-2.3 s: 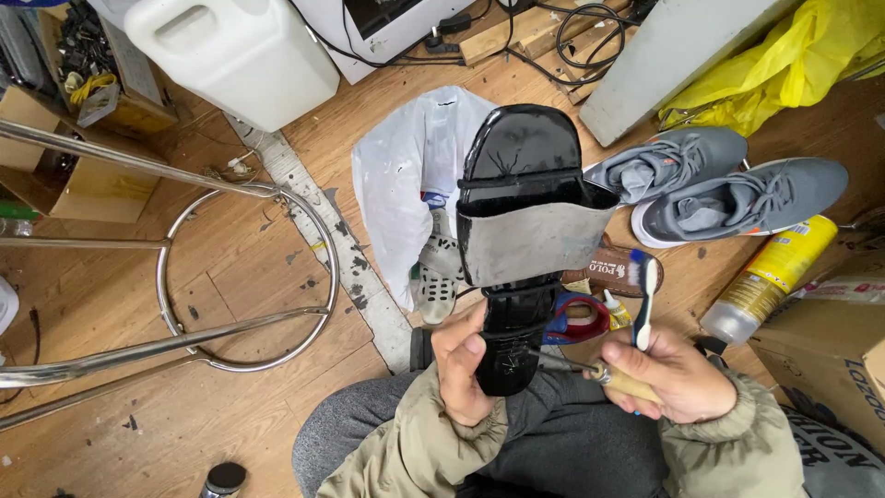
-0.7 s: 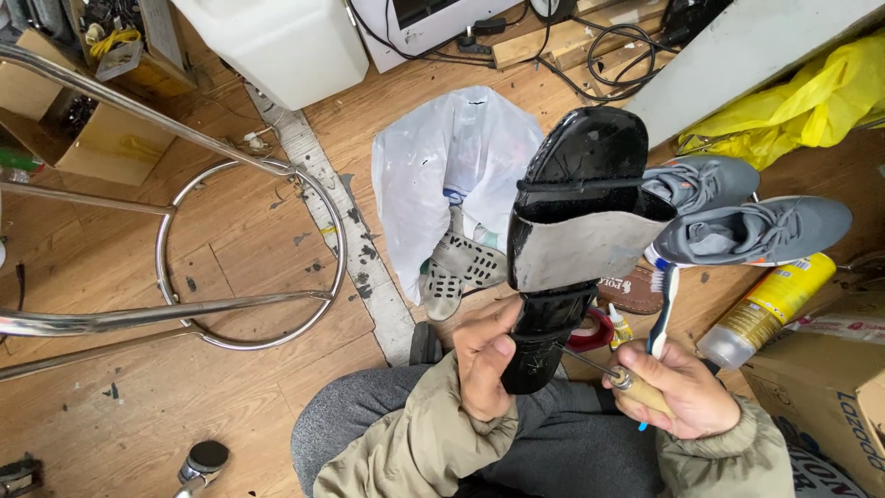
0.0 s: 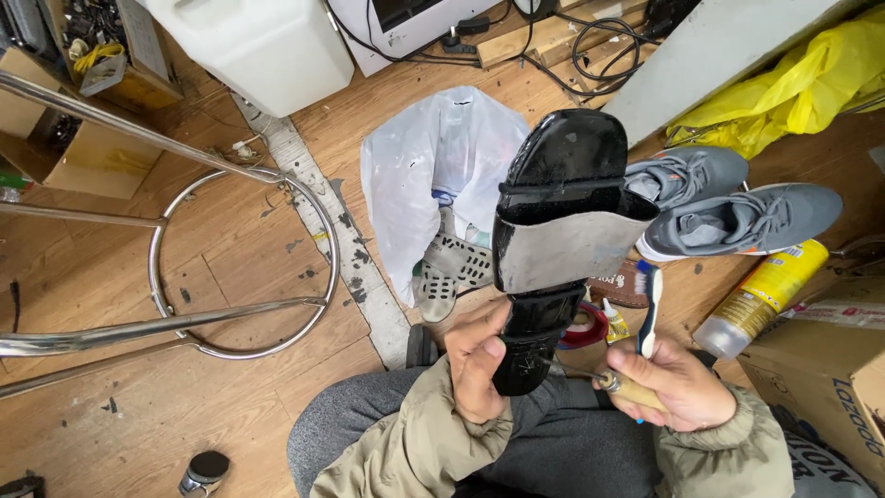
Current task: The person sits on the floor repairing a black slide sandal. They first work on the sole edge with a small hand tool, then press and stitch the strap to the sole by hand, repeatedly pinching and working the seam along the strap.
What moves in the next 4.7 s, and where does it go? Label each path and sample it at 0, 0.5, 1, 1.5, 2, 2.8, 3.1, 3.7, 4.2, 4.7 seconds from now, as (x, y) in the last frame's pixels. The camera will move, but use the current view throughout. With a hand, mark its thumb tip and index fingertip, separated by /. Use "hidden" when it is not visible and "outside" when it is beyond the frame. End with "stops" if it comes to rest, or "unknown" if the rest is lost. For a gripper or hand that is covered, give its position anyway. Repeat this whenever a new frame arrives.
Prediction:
black slide sandal with grey strap: (556, 252) (558, 254) (555, 252) (549, 250) (539, 244) (516, 244) (515, 239) (531, 237) (543, 244) (551, 254)
wooden-handled awl: (614, 383) (611, 386) (612, 382) (615, 380) (703, 312) (719, 297) (726, 294) hidden hidden hidden
blue and white toothbrush: (647, 335) (641, 337) (643, 333) (649, 331) (769, 288) (627, 277) (618, 286) stops
left hand: (497, 351)/(514, 303) (499, 354)/(516, 304) (497, 349)/(511, 301) (492, 350)/(512, 302) (488, 342)/(524, 297) (484, 331)/(525, 300) (484, 329)/(529, 296) (488, 342)/(498, 292) (494, 344)/(508, 296) (500, 355)/(511, 306)
right hand: (619, 357)/(604, 382) (612, 360)/(597, 386) (617, 357)/(602, 380) (619, 353)/(605, 379) (720, 297)/(678, 304) (665, 293)/(664, 277) (651, 266)/(676, 269) (576, 367)/(567, 349) (560, 370)/(566, 361) (560, 366)/(564, 357)

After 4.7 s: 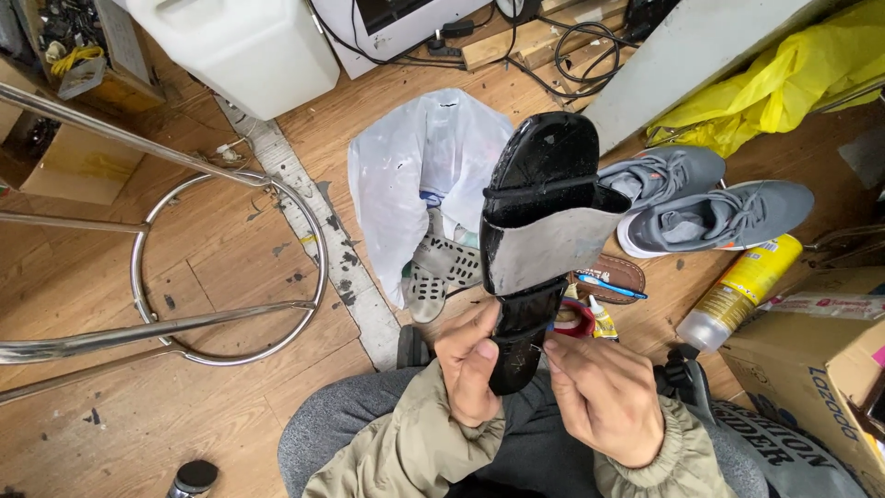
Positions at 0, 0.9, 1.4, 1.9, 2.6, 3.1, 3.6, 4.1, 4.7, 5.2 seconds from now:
black slide sandal with grey strap: (539, 252) (543, 254) (544, 253) (541, 254) (557, 254) (547, 256) (534, 267) (531, 265) (555, 255) (563, 258)
left hand: (491, 353)/(501, 304) (493, 353)/(504, 304) (491, 351)/(502, 307) (493, 353)/(502, 304) (517, 349)/(524, 298) (501, 344)/(518, 302) (515, 359)/(518, 314) (514, 358)/(538, 321) (509, 345)/(526, 292) (515, 348)/(536, 295)
right hand: (550, 362)/(554, 353) (553, 363)/(557, 361) (558, 358)/(563, 353) (559, 374)/(557, 366) (601, 311)/(608, 308) (596, 348)/(609, 342) (560, 361)/(571, 354) (570, 358)/(580, 346) (588, 345)/(590, 332) (591, 348)/(590, 337)

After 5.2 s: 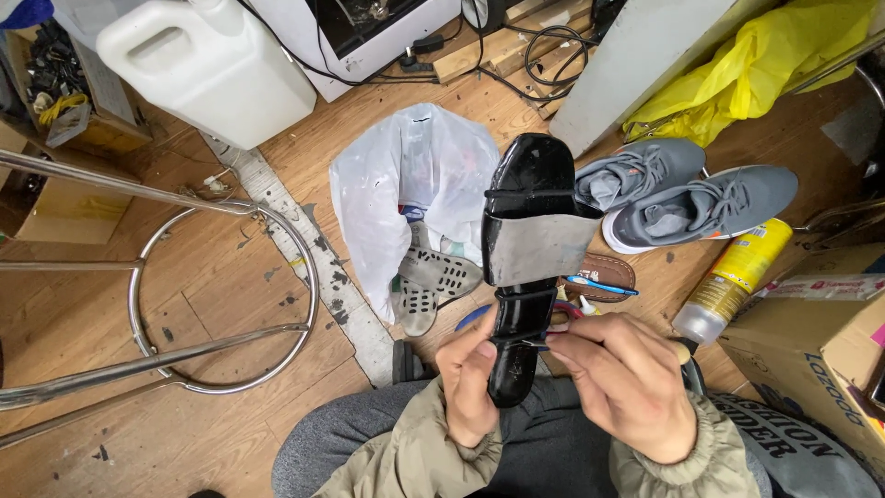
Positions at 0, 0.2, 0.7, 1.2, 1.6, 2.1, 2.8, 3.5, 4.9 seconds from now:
black slide sandal with grey strap: (530, 263) (535, 264) (531, 264) (535, 264) (532, 262) (532, 263) (530, 262) (481, 246) (458, 242)
wooden-handled awl: (672, 351) (669, 351) (683, 348) (665, 351) (558, 342) (560, 340) (695, 351) (648, 282) (609, 309)
blue and white toothbrush: (592, 284) (592, 284) (592, 284) (592, 284) (592, 284) (592, 284) (592, 284) (576, 272) (540, 311)
left hand: (489, 356)/(507, 301) (494, 359)/(509, 304) (491, 359)/(501, 304) (492, 357)/(506, 304) (491, 356)/(499, 302) (493, 356)/(501, 301) (492, 359)/(503, 304) (458, 346)/(469, 290) (444, 339)/(448, 285)
right hand: (558, 351)/(555, 340) (555, 355)/(549, 342) (567, 342)/(564, 331) (549, 355)/(543, 341) (568, 347)/(565, 339) (568, 348)/(565, 340) (571, 339)/(566, 334) (592, 266)/(588, 260) (573, 336)/(572, 313)

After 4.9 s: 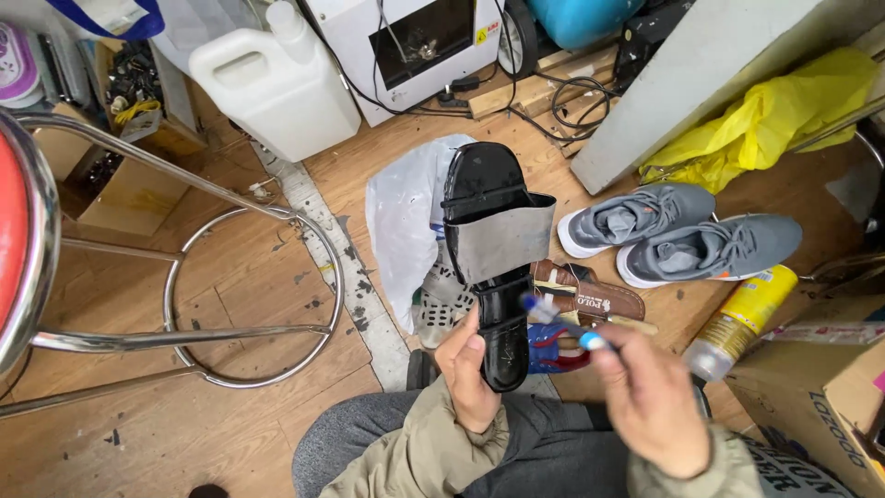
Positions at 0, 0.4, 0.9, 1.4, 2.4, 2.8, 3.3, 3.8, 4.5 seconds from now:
black slide sandal with grey strap: (496, 259) (485, 262) (481, 266) (495, 263) (574, 283) (594, 288) (595, 280) (593, 280) (616, 306)
blue and white toothbrush: (570, 326) (520, 369) (584, 327) (543, 358) (609, 315) stops
left hand: (477, 346)/(483, 297) (473, 350)/(482, 294) (473, 357)/(488, 302) (480, 354)/(497, 300) (535, 360)/(553, 315) (555, 353)/(567, 338) (567, 365)/(560, 326) (564, 367)/(559, 334) (570, 372)/(555, 351)
right hand: (597, 354)/(597, 334) (544, 390)/(541, 376) (598, 345)/(579, 351) (564, 360)/(556, 361) (571, 336)/(554, 320) (602, 330)/(568, 305) (589, 330)/(569, 317) (566, 356)/(569, 342) (594, 364)/(586, 361)

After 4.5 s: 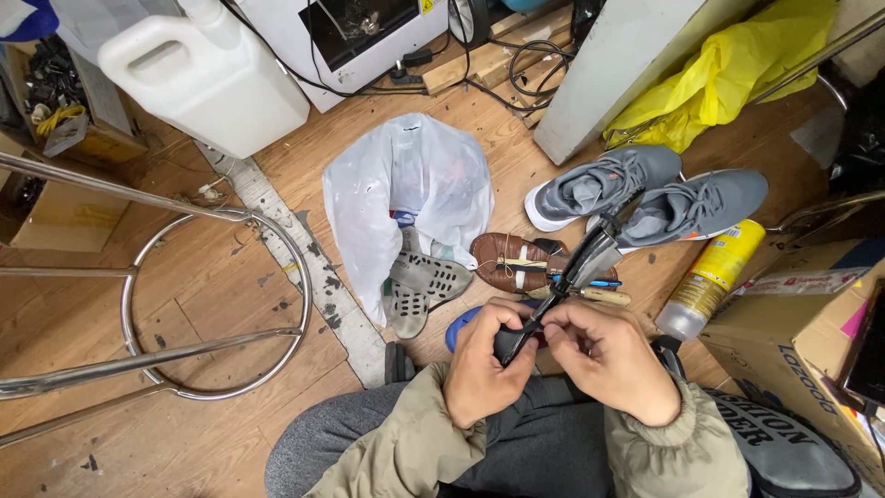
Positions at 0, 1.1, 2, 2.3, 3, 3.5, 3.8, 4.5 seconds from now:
black slide sandal with grey strap: (574, 274) (561, 365) (586, 435) (586, 425) (604, 433) (598, 437) (577, 440) (529, 435)
long black rubber strip: hidden (538, 436) outside outside (564, 493) (570, 497) outside (532, 453)
left hand: (533, 346)/(515, 327) (533, 456)/(522, 451) outside (558, 497)/(559, 493) outside/(553, 493) outside/(559, 497) outside (518, 471)/(526, 470)
right hand: (557, 336)/(549, 333) (547, 444)/(545, 442) outside outside outside/(568, 496) outside (577, 497)/(574, 490) (543, 434)/(547, 431)

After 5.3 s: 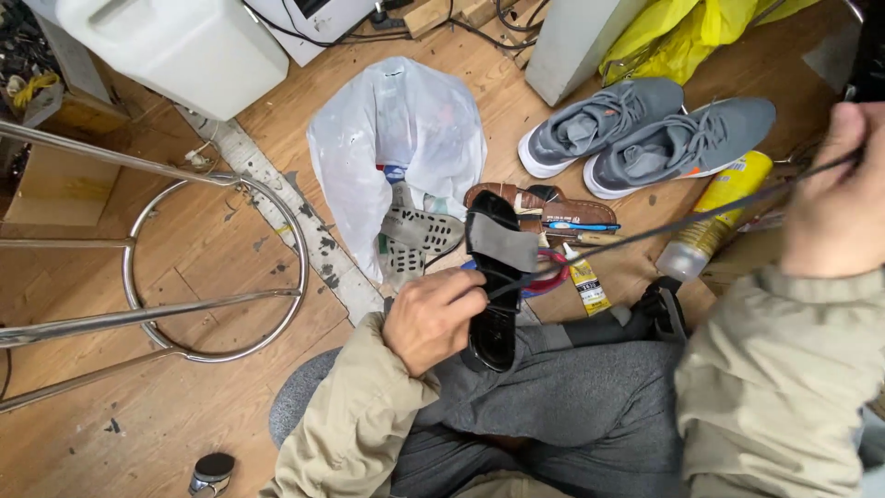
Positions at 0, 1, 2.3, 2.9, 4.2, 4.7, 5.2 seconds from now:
black slide sandal with grey strap: (496, 277) (510, 227) (530, 233) (508, 234) (566, 235) (544, 247) (558, 236)
long black rubber strip: (664, 228) (509, 290) (482, 316) (477, 337) (543, 311) (528, 303) (534, 298)
left hand: (464, 294)/(472, 300) (521, 301)/(523, 273) (520, 316)/(521, 317) (513, 313)/(496, 282) (526, 293)/(544, 293) (519, 293)/(523, 293) (521, 299)/(512, 312)
right hand: (846, 111)/(846, 115) (524, 314)/(510, 271) (484, 280)/(492, 271) (543, 283)/(537, 248) (536, 276)/(522, 251) (552, 261)/(534, 249) (560, 252)/(541, 246)

